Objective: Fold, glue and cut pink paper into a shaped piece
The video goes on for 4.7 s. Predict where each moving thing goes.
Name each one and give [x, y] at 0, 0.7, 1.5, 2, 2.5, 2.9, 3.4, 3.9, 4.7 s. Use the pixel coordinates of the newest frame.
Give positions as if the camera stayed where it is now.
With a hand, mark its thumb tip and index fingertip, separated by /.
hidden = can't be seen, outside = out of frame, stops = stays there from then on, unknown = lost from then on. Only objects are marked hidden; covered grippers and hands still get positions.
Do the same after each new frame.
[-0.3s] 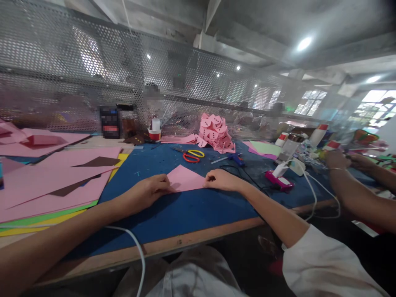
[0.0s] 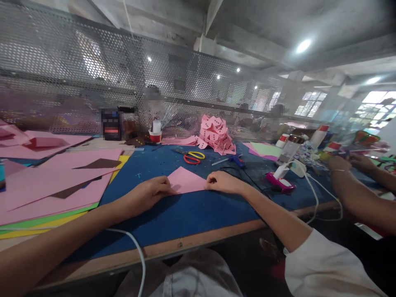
pink triangular paper sheet: [185, 181] [185, 181] [186, 180] [187, 181] [184, 181] [177, 177] [179, 176] [178, 176] [175, 181]
left hand: [169, 191]/[175, 195] [170, 192]/[175, 195] [171, 192]/[176, 194] [173, 191]/[177, 194] [170, 191]/[176, 195] [168, 191]/[173, 193] [173, 190]/[173, 191] [167, 192]/[171, 192] [158, 194]/[160, 194]
right hand: [205, 187]/[208, 188] [212, 187]/[214, 187] [219, 186]/[219, 187] [224, 185]/[221, 184] [197, 179]/[196, 179] [179, 191]/[179, 190] stops

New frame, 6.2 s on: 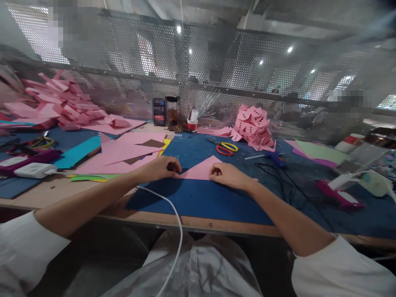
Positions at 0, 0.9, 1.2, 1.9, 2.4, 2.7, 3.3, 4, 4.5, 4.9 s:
pink triangular paper sheet: [205, 169] [209, 165] [210, 166] [214, 167] stops
left hand: [180, 176]/[179, 173] [200, 178]/[202, 180] [201, 177]/[202, 179] [202, 177]/[203, 179] [202, 177]/[200, 180] [203, 177]/[200, 179] [204, 176]/[201, 179] [202, 177]/[200, 179] [199, 175]/[201, 179] [200, 174]/[201, 176]
right hand: [211, 177]/[210, 178] [212, 177]/[210, 176] [220, 177]/[213, 176] [227, 177]/[226, 179] [228, 179]/[226, 182] [229, 180]/[226, 183] unknown

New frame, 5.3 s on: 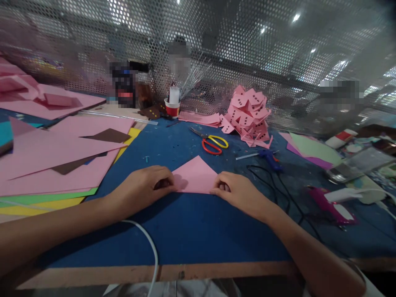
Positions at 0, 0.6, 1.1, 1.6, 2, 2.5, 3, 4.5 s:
left hand: [177, 187]/[171, 188] [173, 187]/[168, 185] [171, 187]/[165, 185] [169, 188]/[164, 185] [168, 188]/[161, 185] [164, 188]/[156, 184] [162, 187]/[153, 184] [186, 187]/[181, 188]
right hand: [212, 191]/[216, 192] [215, 191]/[218, 192] [219, 192]/[223, 193] [225, 193]/[228, 194] [229, 194]/[231, 195] [232, 195]/[237, 196] [235, 196]/[243, 196] [222, 188]/[224, 188]

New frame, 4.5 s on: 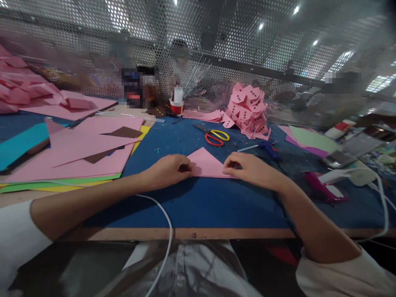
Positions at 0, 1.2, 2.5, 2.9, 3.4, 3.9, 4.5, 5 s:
left hand: [193, 172]/[188, 174] [190, 171]/[191, 171] [193, 175]/[198, 179] stops
right hand: [224, 171]/[226, 171] [204, 174]/[206, 174] [219, 175]/[221, 175] [227, 176]/[228, 175] [230, 177]/[231, 176] [235, 177]/[236, 176] [243, 178]/[238, 176] [207, 174]/[205, 173]

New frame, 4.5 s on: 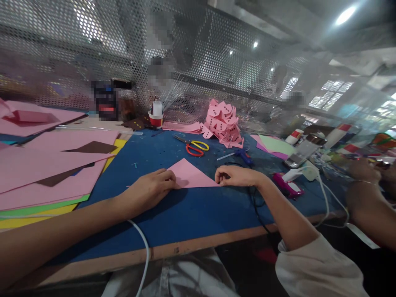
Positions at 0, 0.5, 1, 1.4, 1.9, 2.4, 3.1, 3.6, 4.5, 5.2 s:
pink triangular paper sheet: [188, 175] [181, 170] [181, 169] [180, 171] [178, 175] [177, 175] stops
left hand: [173, 186]/[181, 189] [173, 185]/[179, 190] [172, 187]/[183, 189] [167, 187]/[176, 192] [157, 189]/[170, 193] [150, 189]/[162, 192] [161, 184]/[159, 186] [153, 185]/[153, 186] [138, 187]/[137, 190] [133, 183]/[136, 181]
right hand: [223, 185]/[218, 184] [188, 184]/[187, 184] stops

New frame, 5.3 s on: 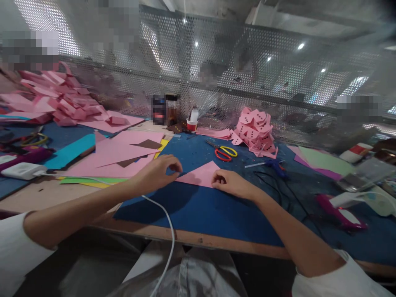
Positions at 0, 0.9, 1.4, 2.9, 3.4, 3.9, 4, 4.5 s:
pink triangular paper sheet: [204, 175] [206, 173] [207, 173] [209, 177] [211, 177] stops
left hand: [177, 173]/[179, 173] [192, 184]/[192, 184] [192, 184]/[193, 185] [196, 180]/[189, 181] [194, 178]/[188, 181] [191, 180]/[188, 180] stops
right hand: [214, 186]/[213, 186] [213, 188]/[213, 185] [213, 186]/[213, 188] [216, 188]/[220, 188] [222, 190]/[227, 189] [228, 191]/[232, 190] [229, 191]/[232, 191] [234, 192]/[235, 191]

